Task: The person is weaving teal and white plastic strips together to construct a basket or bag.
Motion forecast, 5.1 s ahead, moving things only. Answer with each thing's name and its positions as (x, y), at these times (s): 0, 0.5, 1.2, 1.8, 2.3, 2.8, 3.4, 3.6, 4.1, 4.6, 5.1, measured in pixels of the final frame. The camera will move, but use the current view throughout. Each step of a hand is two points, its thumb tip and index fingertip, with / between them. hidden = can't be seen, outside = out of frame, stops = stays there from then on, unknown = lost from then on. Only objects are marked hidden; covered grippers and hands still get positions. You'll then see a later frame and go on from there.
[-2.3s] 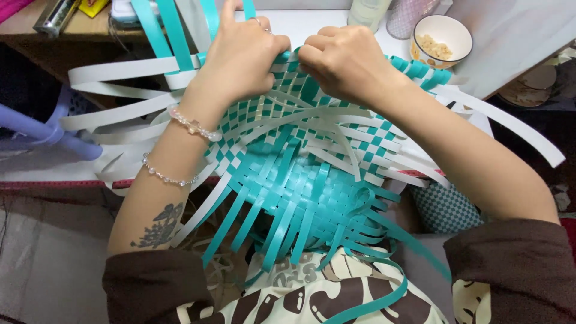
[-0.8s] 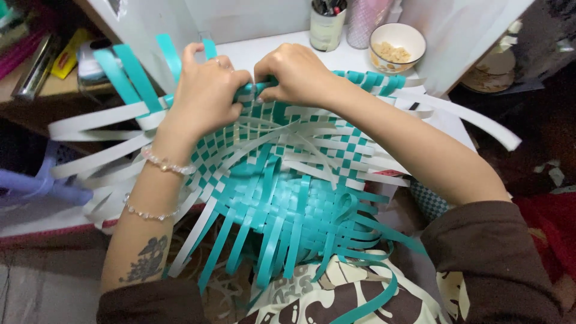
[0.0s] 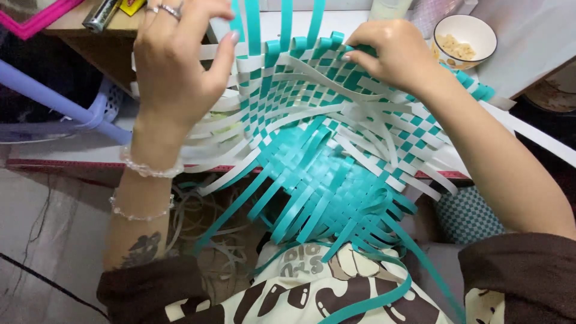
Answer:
teal and white woven basket: (328, 144) (346, 136) (345, 134) (344, 134) (338, 134) (329, 137) (327, 137) (332, 139) (350, 126) (350, 135) (340, 140)
left hand: (232, 31)/(226, 21) (261, 66)/(255, 54) (271, 59)/(259, 58) (264, 53)/(251, 56) (269, 71)/(242, 69) (272, 80)/(230, 60) (280, 92)/(262, 83) (285, 90)/(264, 85) (290, 147)/(299, 148) (316, 192)/(321, 197) (323, 179)/(321, 156)
right hand: (345, 55)/(349, 49) (362, 25)/(361, 19) (290, 35)/(280, 3) (300, 48)/(283, 41) (296, 69)/(280, 70) (273, 50)/(293, 47) (297, 70)/(300, 54) (308, 48)/(318, 29) (327, 155)/(322, 150) (337, 167)/(340, 157) (337, 164)/(340, 158)

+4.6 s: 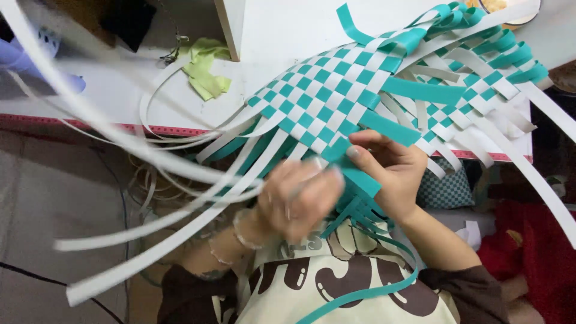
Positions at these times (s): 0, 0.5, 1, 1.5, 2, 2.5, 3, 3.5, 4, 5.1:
teal and white woven basket: (369, 112) (359, 119) (366, 112) (361, 118) (362, 116) (363, 115) (361, 115) (366, 114) stops
left hand: (338, 187)/(343, 192) (340, 167)/(333, 138) (331, 147)/(334, 137) (329, 151)/(339, 148) (331, 147)/(337, 136) (331, 147)/(339, 138) (308, 135)/(326, 128) (308, 137)/(321, 131) stops
right hand: (352, 151)/(356, 139) (351, 147)/(354, 140) (336, 143)/(333, 138) (332, 146)/(339, 152) (334, 135)/(334, 136) (330, 130)/(331, 133) (335, 138)/(323, 131) (331, 141)/(351, 148) (329, 134)/(339, 136) (327, 140)/(336, 137)

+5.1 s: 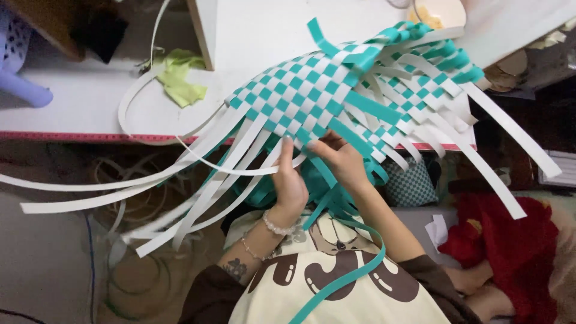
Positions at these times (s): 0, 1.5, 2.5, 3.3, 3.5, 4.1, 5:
teal and white woven basket: (337, 117) (337, 114) (332, 107) (340, 107) (340, 108) (350, 108) (358, 106)
left hand: (286, 137)/(298, 131) (288, 141)/(293, 135) (297, 143)/(306, 138) (299, 143)/(311, 143) (300, 142)/(311, 142) outside/(360, 278) (301, 141)/(302, 126)
right hand: (304, 141)/(311, 139) (318, 143)/(320, 129) (337, 107)/(340, 123) (336, 108)/(339, 132) (339, 106)/(342, 131) (340, 109)/(354, 131) (342, 108)/(349, 131)

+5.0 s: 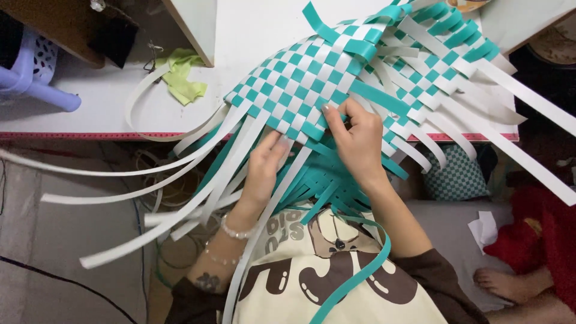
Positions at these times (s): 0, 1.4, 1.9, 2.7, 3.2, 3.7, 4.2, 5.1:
teal and white woven basket: (347, 101) (333, 95) (326, 96) (337, 103) (339, 99) (338, 97) (339, 100) (334, 98)
left hand: (284, 140)/(290, 123) (322, 131)/(320, 117) (317, 136)/(316, 121) (312, 122)/(308, 109) (304, 122)/(300, 108) (303, 115)/(304, 111) (304, 127)/(307, 125) (309, 133)/(306, 120)
right hand: (327, 103)/(337, 128) (316, 112)/(306, 111) (320, 101)/(311, 102) (323, 108)/(321, 106) (330, 122)/(337, 124) (319, 118)/(328, 120) (307, 123)/(322, 110) (336, 115)/(338, 135)

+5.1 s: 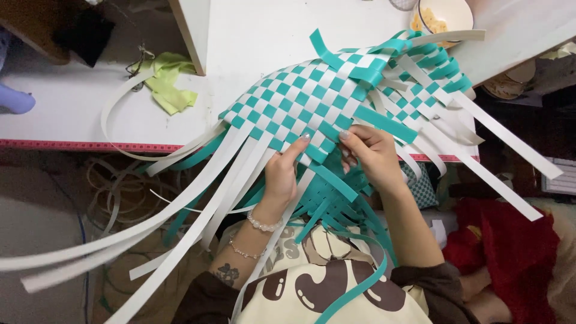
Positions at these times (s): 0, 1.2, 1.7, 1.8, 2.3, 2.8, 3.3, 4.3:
left hand: (309, 148)/(305, 135) (310, 144)/(304, 124) (308, 144)/(304, 126) (307, 140)/(303, 124) (308, 142)/(305, 125) (307, 145)/(302, 126) (309, 155)/(305, 141) (309, 161)/(311, 152)
right hand: (343, 133)/(343, 152) (319, 121)/(321, 126) (318, 130)/(328, 137) (317, 125)/(325, 136) (319, 121)/(323, 129) (333, 140)/(343, 141) (329, 136)/(339, 143) (355, 107)/(361, 124)

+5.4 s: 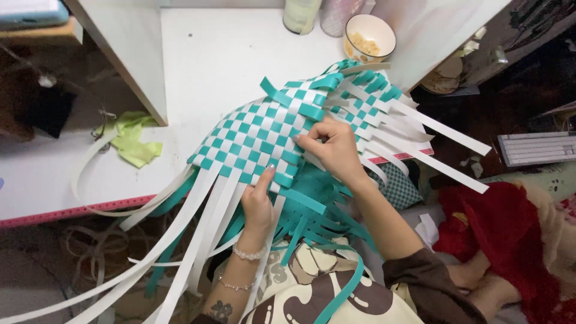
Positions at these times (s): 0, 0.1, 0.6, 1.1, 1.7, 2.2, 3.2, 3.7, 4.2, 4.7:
right hand: (298, 136)/(306, 147) (296, 133)/(305, 146) (300, 130)/(306, 145) (294, 129)/(301, 143) (313, 137)/(304, 133) (304, 137)/(315, 128) (294, 140)/(298, 125) (300, 131)/(298, 125) (295, 132)/(292, 127) (294, 131)/(289, 126)

